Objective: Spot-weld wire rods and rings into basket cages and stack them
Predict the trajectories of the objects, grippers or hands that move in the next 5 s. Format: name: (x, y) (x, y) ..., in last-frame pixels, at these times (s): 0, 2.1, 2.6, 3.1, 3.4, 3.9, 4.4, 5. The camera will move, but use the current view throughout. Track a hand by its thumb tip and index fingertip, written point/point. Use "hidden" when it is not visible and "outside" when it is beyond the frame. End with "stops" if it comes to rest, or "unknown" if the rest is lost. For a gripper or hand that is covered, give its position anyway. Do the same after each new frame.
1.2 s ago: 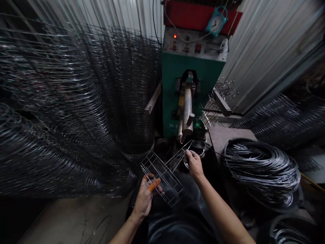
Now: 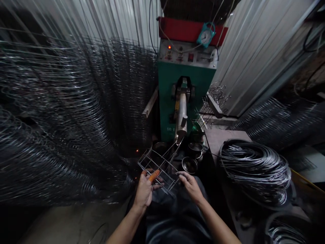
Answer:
wire basket cage with rings: (160, 169) hidden (162, 195) (162, 192) (162, 191) (159, 185) (161, 177) (160, 172)
small wire piece: hidden hidden hidden (282, 239) (193, 168) (182, 159) (180, 154) (179, 148)
right hand: (179, 177)/(175, 176) outside outside (275, 234)/(272, 234) (195, 170)/(194, 174) (183, 158)/(182, 164) (182, 154)/(181, 158) (181, 149)/(180, 153)

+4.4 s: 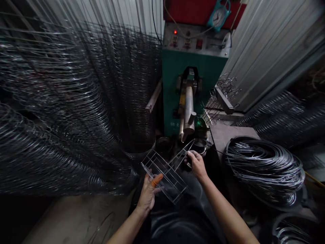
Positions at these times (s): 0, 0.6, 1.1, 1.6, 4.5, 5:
wire basket cage with rings: (166, 175) (165, 169) (167, 169) (166, 167) hidden hidden
small wire piece: (185, 152) (184, 146) (185, 143) hidden hidden hidden
left hand: (158, 177)/(152, 170) (158, 171)/(152, 166) (159, 166)/(154, 163) (159, 171)/(152, 167) (128, 170)/(126, 167) unknown
right hand: (188, 151)/(187, 156) (186, 146)/(186, 150) (187, 143)/(186, 146) (185, 174)/(181, 172) unknown

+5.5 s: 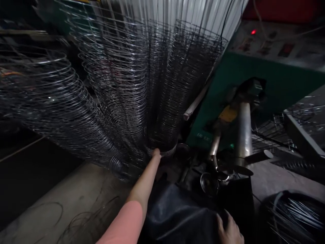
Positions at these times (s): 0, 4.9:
short stack of wire baskets: (160, 141) (133, 152)
left hand: (159, 143)/(160, 143) (107, 174)/(104, 171)

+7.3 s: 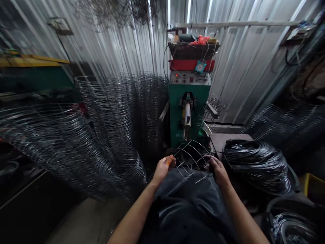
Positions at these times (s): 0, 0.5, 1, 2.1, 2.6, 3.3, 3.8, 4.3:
curved wire grid frame: (192, 161) (176, 161) (184, 170) (185, 166) (183, 166) (182, 167) (173, 166) (174, 162)
thin wire ring: hidden hidden hidden hidden hidden (267, 121) (195, 147) (192, 142)
thin wire ring: hidden hidden hidden hidden hidden (267, 123) (195, 150) (190, 144)
left hand: (173, 157)/(176, 162) (162, 150)/(168, 151) (182, 165)/(180, 163) (185, 162)/(181, 159) (183, 162)/(180, 159) (179, 163)/(178, 158) (176, 159)/(175, 155) (174, 153)/(173, 156)
right hand: (210, 159)/(204, 158) (192, 183)/(186, 181) (248, 163)/(244, 159) (249, 145)/(249, 145) unknown

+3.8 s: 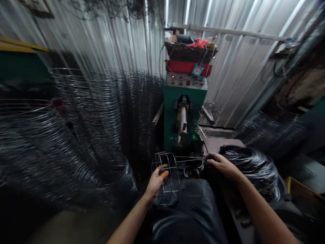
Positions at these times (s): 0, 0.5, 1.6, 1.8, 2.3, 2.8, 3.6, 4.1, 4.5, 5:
curved wire grid frame: (166, 178) (166, 173) (173, 158) (173, 157) (173, 156) (173, 156) (172, 156) (171, 155) (169, 153) (172, 154)
thin wire ring: (190, 157) (187, 151) (192, 143) (192, 144) (191, 143) (191, 143) (190, 143) (192, 151) (186, 142) (189, 143)
thin wire ring: (190, 161) (185, 153) (190, 151) (190, 150) (189, 149) (189, 147) (188, 147) (203, 142) (200, 165) (187, 151)
left hand: (169, 170)/(168, 165) (167, 164)/(166, 166) (174, 150)/(172, 151) (174, 149)/(172, 151) (174, 147)/(171, 149) (174, 146)/(171, 148) (174, 146)/(172, 148) (173, 146)/(170, 148) (168, 145)/(165, 147) (172, 146)/(170, 147)
right hand: (206, 159)/(205, 159) (196, 159)/(197, 159) (199, 154)/(198, 154) (198, 152)/(197, 153) (197, 150)/(196, 151) (197, 148)/(196, 149) (197, 148)/(196, 149) (208, 148)/(207, 146) (208, 166)/(206, 166) (195, 153)/(193, 152)

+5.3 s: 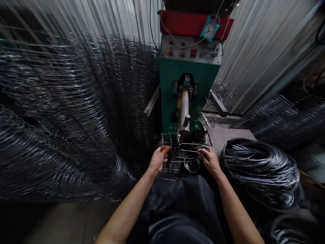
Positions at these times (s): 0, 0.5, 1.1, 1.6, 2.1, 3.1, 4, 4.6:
curved wire grid frame: (171, 157) (167, 154) (170, 156) (171, 155) (172, 154) (172, 162) (167, 175) (153, 194)
thin wire ring: (192, 144) (189, 139) (189, 141) (189, 140) (189, 138) (190, 141) (186, 161) (188, 169)
thin wire ring: (189, 151) (188, 158) (185, 149) (184, 147) (185, 144) (186, 147) (183, 172) (184, 183)
left hand: (171, 148)/(168, 148) (167, 146)/(165, 146) (171, 146)/(169, 147) (171, 145)/(169, 145) (173, 141)/(170, 142) (172, 146)/(169, 148) (165, 169)/(165, 164) (133, 184)/(143, 168)
right hand: (202, 152)/(199, 152) (202, 159)/(199, 159) (192, 148)/(191, 149) (192, 147)/(191, 148) (193, 143)/(192, 145) (193, 147)/(193, 147) (195, 172)/(195, 171) (204, 187)/(204, 186)

